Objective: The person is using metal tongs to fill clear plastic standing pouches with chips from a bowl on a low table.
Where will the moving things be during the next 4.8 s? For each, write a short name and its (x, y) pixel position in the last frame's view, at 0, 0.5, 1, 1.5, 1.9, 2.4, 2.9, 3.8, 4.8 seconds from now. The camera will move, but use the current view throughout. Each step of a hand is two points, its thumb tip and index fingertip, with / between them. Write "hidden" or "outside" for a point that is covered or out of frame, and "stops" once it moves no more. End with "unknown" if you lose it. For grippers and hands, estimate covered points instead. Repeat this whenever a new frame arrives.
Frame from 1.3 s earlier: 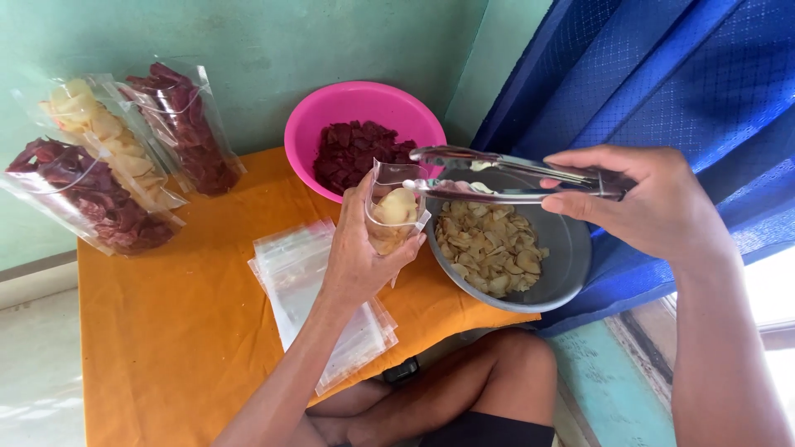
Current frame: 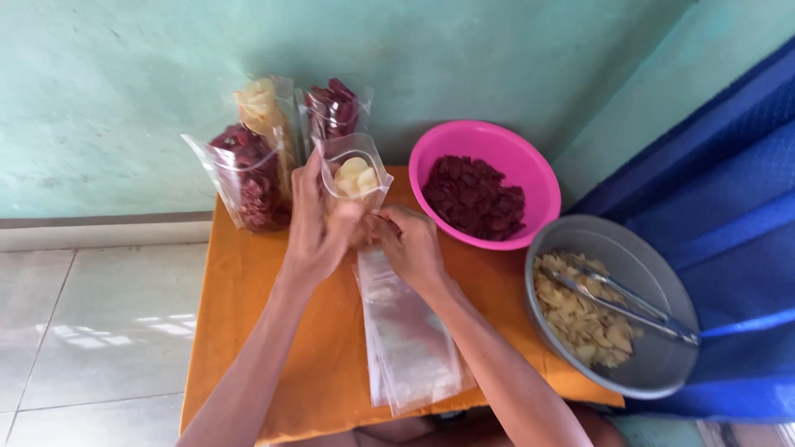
clear pouch partly filled with yellow chips: (354, 186) (353, 191) (350, 195) (345, 208) (322, 199) (410, 231) (500, 269) (496, 272) (511, 282)
metal tongs: (624, 303) (624, 303) (624, 303) (624, 303) (624, 303) (624, 303) (688, 297) (672, 278) (634, 296)
left hand: (358, 204)/(322, 147) (324, 206)/(328, 200) (319, 209)/(323, 215) (375, 245)/(342, 188) (361, 232)/(331, 195) (418, 285)/(422, 211) (509, 303)/(511, 249) (499, 310)/(501, 255) (523, 329)/(519, 267)
right hand: (374, 222)/(369, 227) (382, 208)/(373, 205) (381, 211)/(373, 211) (368, 221)/(359, 223) (370, 225)/(355, 218) (592, 268)/(586, 242) (684, 313)/(676, 286) (678, 311)/(676, 279) (626, 315)/(638, 292)

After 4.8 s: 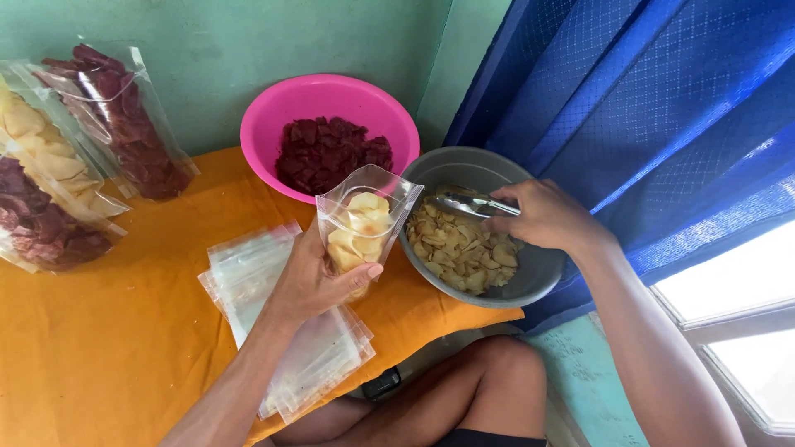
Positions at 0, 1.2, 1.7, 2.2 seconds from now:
metal tongs: (487, 205) (411, 177) (502, 179) (501, 189)
left hand: (385, 274)/(365, 212) (367, 269)/(348, 198) (368, 265)/(355, 204) (376, 265)/(354, 208)
right hand: (487, 226)/(496, 202) (446, 203)/(442, 168) (516, 199)/(527, 164) (508, 201)/(509, 185)

